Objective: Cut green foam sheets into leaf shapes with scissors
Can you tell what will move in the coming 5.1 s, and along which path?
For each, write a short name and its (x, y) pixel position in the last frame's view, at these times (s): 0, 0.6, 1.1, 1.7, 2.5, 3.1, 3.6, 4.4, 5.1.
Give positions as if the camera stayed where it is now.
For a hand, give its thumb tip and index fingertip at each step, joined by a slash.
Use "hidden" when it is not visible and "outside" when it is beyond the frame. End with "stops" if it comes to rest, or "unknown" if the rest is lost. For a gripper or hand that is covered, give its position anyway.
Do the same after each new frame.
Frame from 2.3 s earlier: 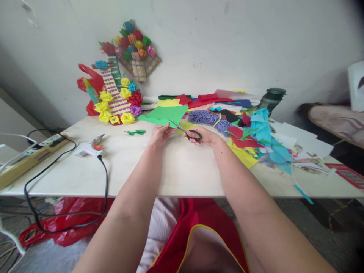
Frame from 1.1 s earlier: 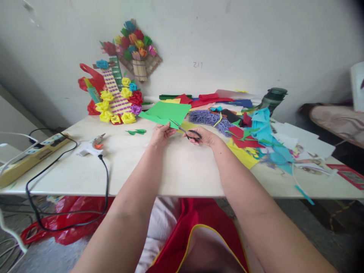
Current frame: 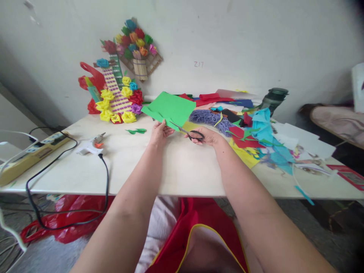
green foam sheet: (170, 109) (169, 109) (171, 108) (172, 107) (173, 107) (174, 108) (174, 109) (178, 110) (177, 112)

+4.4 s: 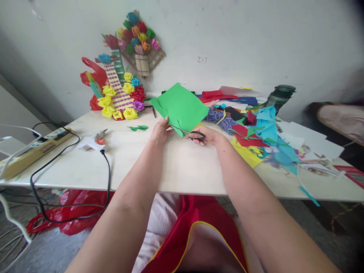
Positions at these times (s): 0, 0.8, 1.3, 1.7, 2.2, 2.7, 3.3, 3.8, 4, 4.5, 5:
green foam sheet: (180, 107) (179, 109) (179, 110) (179, 113) (179, 112) (179, 112) (180, 114) (178, 113) (175, 113) (175, 114) (183, 115)

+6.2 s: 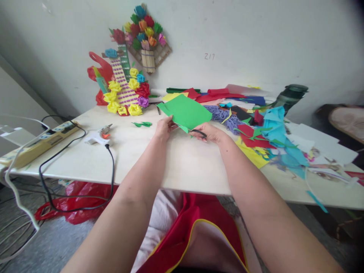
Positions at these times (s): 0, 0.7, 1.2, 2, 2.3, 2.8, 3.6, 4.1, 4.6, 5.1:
green foam sheet: (185, 111) (176, 113) (188, 108) (184, 105) (177, 103) (174, 103) (176, 105) (178, 107) (177, 108) (178, 111)
black-handled scissors: (193, 132) (197, 130) (211, 117) (197, 115) (197, 116) (195, 131) (192, 129) stops
right hand: (190, 135)/(193, 138) (194, 134)/(194, 133) (205, 113)/(207, 117) (195, 121)/(198, 116) (194, 121)/(198, 117) (191, 133)/(194, 135) (187, 127)/(190, 132) stops

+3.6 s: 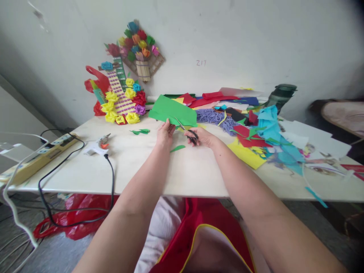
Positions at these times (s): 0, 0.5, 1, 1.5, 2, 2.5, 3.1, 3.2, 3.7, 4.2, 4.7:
green foam sheet: (172, 111) (174, 113) (173, 114) (174, 117) (176, 116) (175, 117) (176, 118) (176, 118) (176, 118) (176, 116) (179, 114)

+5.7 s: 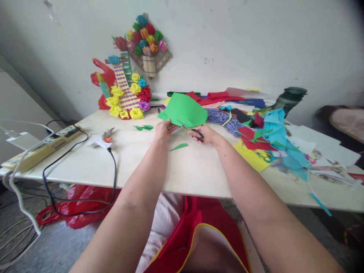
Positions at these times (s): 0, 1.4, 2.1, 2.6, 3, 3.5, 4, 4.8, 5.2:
green foam sheet: (184, 111) (180, 110) (176, 114) (185, 111) (189, 111) (190, 114) (188, 112) (190, 111) (192, 111)

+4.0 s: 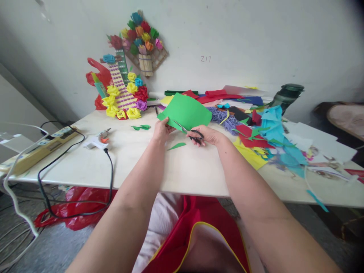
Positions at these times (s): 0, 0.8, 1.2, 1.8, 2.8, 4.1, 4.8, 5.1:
green foam sheet: (185, 111) (187, 110) (189, 110) (185, 111) (190, 111) (189, 118) stops

